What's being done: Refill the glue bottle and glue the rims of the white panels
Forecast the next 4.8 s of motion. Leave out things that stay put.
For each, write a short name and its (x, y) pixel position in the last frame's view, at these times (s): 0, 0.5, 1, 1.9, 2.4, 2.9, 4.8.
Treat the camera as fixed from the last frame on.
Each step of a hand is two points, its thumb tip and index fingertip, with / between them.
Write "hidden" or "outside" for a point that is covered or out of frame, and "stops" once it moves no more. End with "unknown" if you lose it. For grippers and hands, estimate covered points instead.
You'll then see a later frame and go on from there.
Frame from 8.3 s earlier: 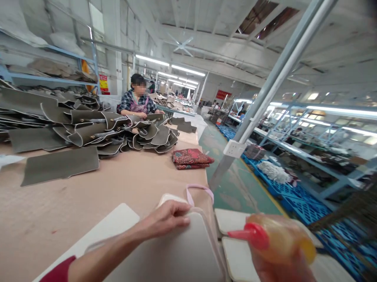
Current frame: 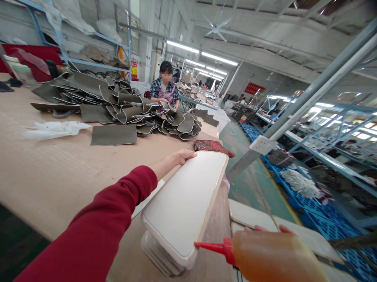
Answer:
amber glue bottle with red nozzle: hidden (267, 254) (297, 234) hidden hidden (316, 233) hidden
white rounded panel: (186, 200) (185, 192) (185, 190) (197, 190) (203, 191) (191, 212) hidden
left hand: (199, 157)/(200, 156) (190, 152)/(191, 152) (186, 149)/(187, 147) unknown

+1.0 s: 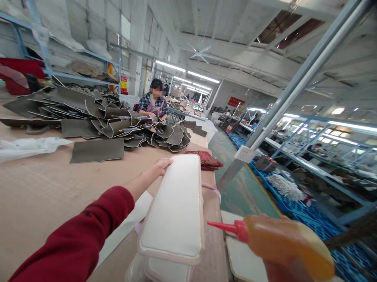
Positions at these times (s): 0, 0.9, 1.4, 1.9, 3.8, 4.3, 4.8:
amber glue bottle with red nozzle: (282, 243) hidden hidden (297, 240) hidden hidden hidden
white rounded panel: (176, 207) (188, 206) (194, 206) (182, 232) hidden (183, 219) (175, 216)

